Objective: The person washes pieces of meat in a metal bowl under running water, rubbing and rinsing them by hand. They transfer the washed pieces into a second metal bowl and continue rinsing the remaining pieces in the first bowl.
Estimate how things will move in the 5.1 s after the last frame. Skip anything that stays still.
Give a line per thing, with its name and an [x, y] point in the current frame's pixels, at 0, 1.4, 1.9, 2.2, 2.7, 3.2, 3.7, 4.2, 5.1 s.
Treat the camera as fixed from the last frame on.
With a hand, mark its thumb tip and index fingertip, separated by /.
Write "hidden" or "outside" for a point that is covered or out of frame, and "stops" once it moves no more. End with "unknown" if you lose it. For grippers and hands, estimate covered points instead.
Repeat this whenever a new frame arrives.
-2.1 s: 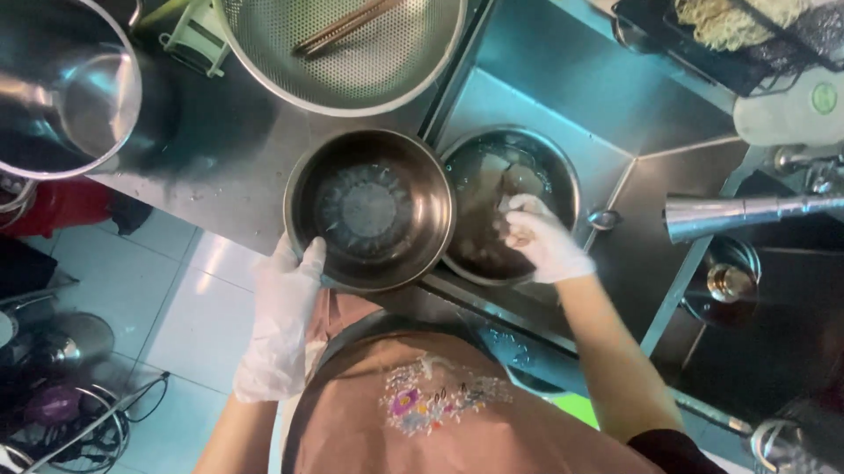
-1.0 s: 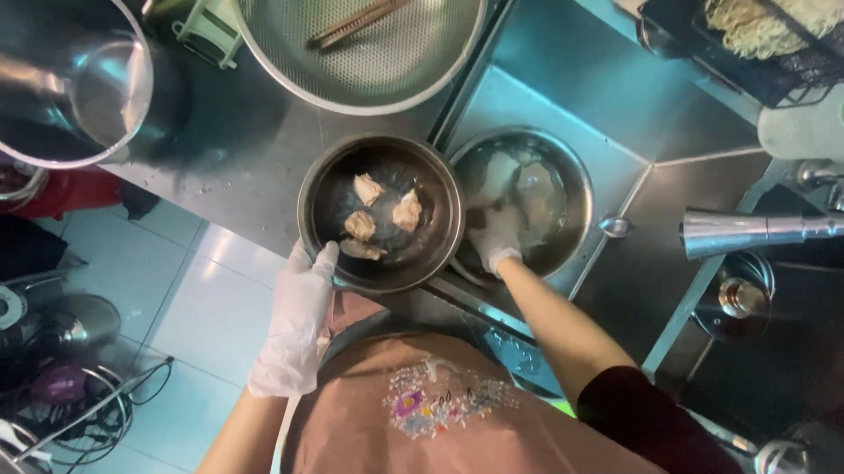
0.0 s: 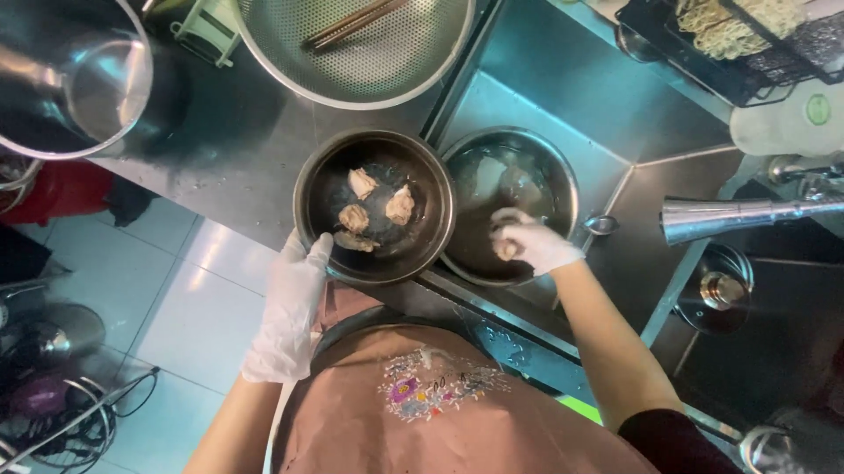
handful of pale meat chunks: [508, 240] [374, 211] stops
small meat chunk: hidden hidden [492, 232] [459, 205] [414, 207] stops
pale meat chunk: hidden hidden hidden hidden hidden hidden [506, 217] [434, 198] [350, 197]
left hand: [332, 226]/[314, 217] [332, 231]/[315, 219] [331, 228]/[313, 217] [336, 229]/[318, 218] [330, 225]/[317, 217] [328, 229]/[317, 220] [337, 225]/[321, 215] [350, 219]/[334, 205] [342, 221]/[327, 214]
right hand: [497, 239]/[492, 215] [467, 234]/[476, 221] [479, 233]/[486, 224] [461, 200]/[466, 178] [497, 190]/[507, 179] [482, 201]/[505, 176] [488, 215]/[486, 198] [471, 183]/[462, 144] [497, 238]/[505, 219]

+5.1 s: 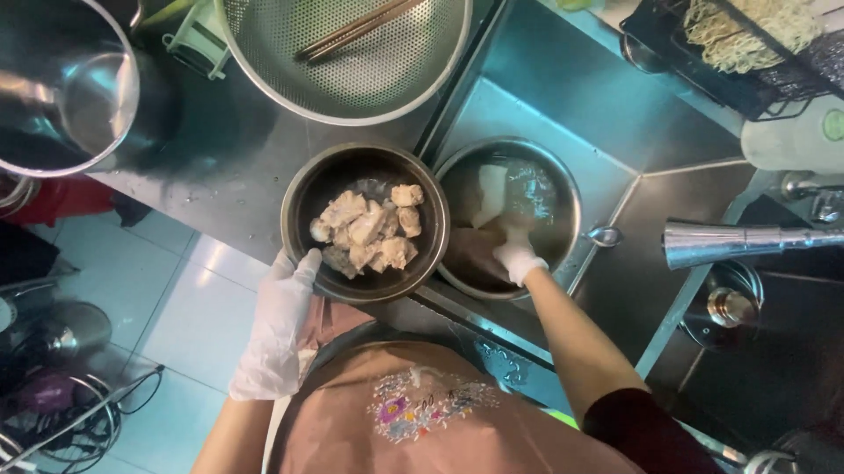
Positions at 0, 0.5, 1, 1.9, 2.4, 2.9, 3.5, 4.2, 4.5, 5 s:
bony meat chunk: hidden hidden [436, 212] [328, 185] stops
flat brownish slab of meat: [475, 250] hidden hidden hidden [518, 235] [535, 204] stops
right hand: [495, 248]/[505, 227] [486, 249]/[493, 236] [440, 227]/[442, 175] [444, 227]/[456, 220] [516, 216]/[513, 210] [469, 257]/[484, 230] [451, 210]/[469, 205] [490, 263]/[488, 254] [459, 232]/[456, 214] [445, 211]/[454, 146]

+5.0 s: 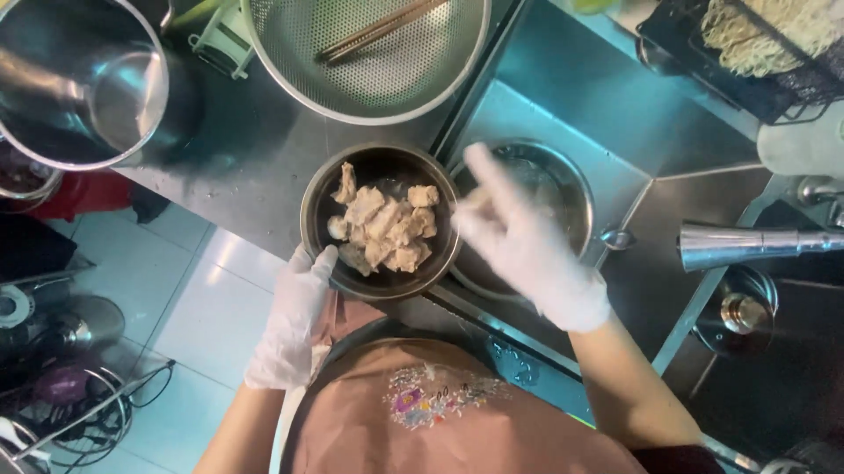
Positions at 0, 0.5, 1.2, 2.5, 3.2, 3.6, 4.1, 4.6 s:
dark metal bowl: [381, 222] [302, 210] [257, 163] stops
squarish meat chunk: [475, 208] [284, 219] stops
large pale slab of meat: [520, 184] [520, 184] [504, 223] [490, 230] [486, 231] [494, 227] [497, 210] [485, 204]
left hand: [358, 235]/[343, 225] [281, 250]/[269, 238] [246, 267]/[261, 258] [446, 238]/[438, 242] [447, 238]/[441, 240] stops
right hand: [464, 208]/[474, 143] [476, 227]/[498, 180] [490, 212]/[514, 193] [491, 201]/[508, 191] [467, 236]/[483, 211] [514, 210]/[518, 200] [514, 220]/[517, 223] [473, 221]/[497, 185]

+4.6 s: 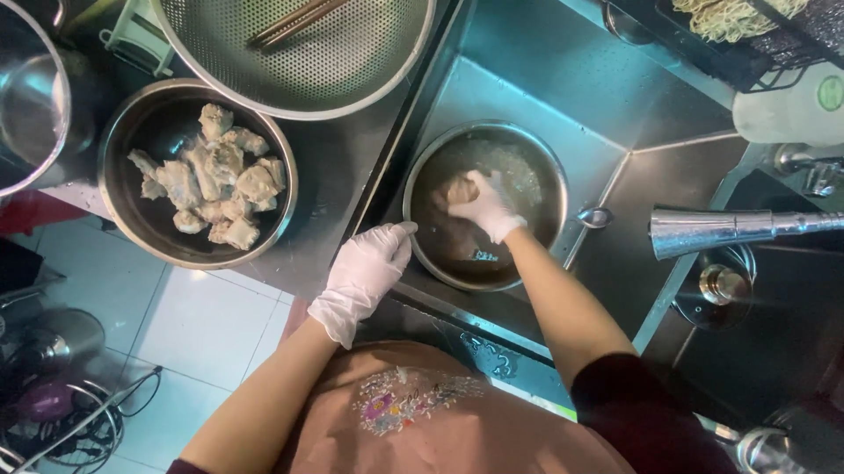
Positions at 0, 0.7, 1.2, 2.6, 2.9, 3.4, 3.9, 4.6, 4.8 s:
steel washing bowl: [484, 205] [484, 205] [486, 208] [550, 133] [503, 220] [478, 202] stops
large pale slab of meat: [458, 196] [446, 178] [544, 232] [590, 263] [526, 225] [501, 216] stops
flat brownish slab of meat: [458, 242] [520, 275] [557, 294] [624, 360] [533, 295] [472, 216] stops
chrome faucet spray head: [691, 232] [691, 232] [691, 232] [691, 232] [691, 232] [691, 232] [682, 226] [674, 202] [662, 195]
left hand: [411, 241]/[412, 238] [412, 240]/[410, 237] [431, 226]/[413, 221] [528, 178]/[523, 183] [457, 194]/[436, 170] [417, 205]/[407, 193] [419, 206]/[410, 202] [414, 208]/[397, 188] [415, 208]/[398, 188]
right hand: [446, 216]/[469, 175] [456, 210]/[462, 168] [516, 247]/[514, 265] [574, 274]/[574, 307] [511, 239]/[512, 249] [795, 178]/[811, 183] [601, 246]/[611, 210] [708, 212]/[685, 193] [616, 197]/[597, 180]

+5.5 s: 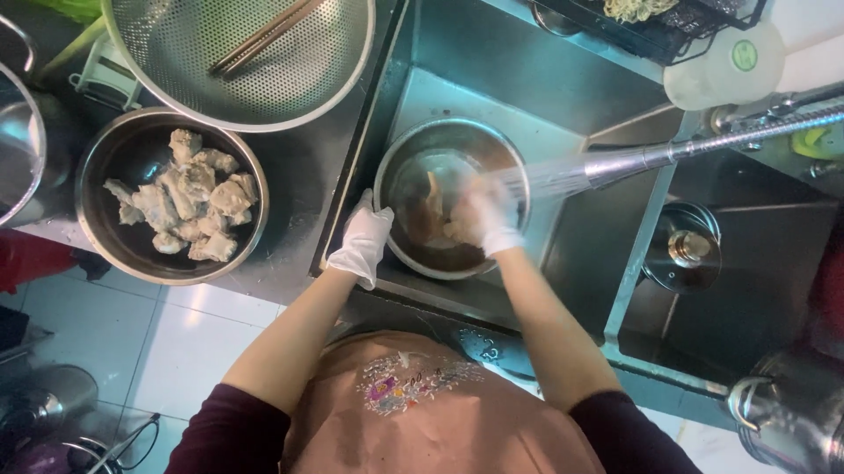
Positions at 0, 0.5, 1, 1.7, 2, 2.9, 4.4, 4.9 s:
large pale slab of meat: [468, 215] [446, 208] [433, 204] [441, 224] [422, 207] [439, 186] [428, 205] [435, 196]
left hand: [388, 211]/[371, 196] [387, 210]/[369, 198] [386, 205]/[373, 205] [390, 208]/[379, 217] [386, 208]/[372, 212] stops
right hand: [467, 207]/[473, 198] [441, 192]/[433, 177] [416, 209]/[420, 213] [447, 190]/[453, 194] [425, 206]/[421, 192] [457, 196]/[463, 198] [439, 221]/[447, 186] [430, 203]/[447, 170]

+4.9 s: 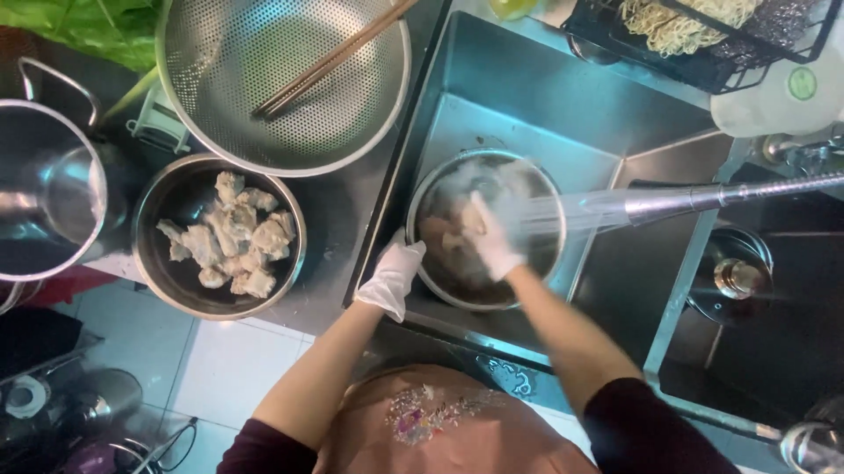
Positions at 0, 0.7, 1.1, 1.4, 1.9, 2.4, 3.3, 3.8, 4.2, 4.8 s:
large pale slab of meat: [468, 220] [471, 221] [472, 229] [473, 231] [494, 211] [501, 218] [474, 209] [466, 247] [465, 238] [469, 235]
right hand: [463, 227]/[480, 194] [462, 235]/[472, 210] [467, 216]/[468, 213] [463, 243]/[478, 228] [483, 228]/[496, 211] [444, 250]/[431, 215] [480, 203]/[490, 189] [459, 223]/[471, 219] [440, 239]/[459, 191] [475, 224]/[483, 225]

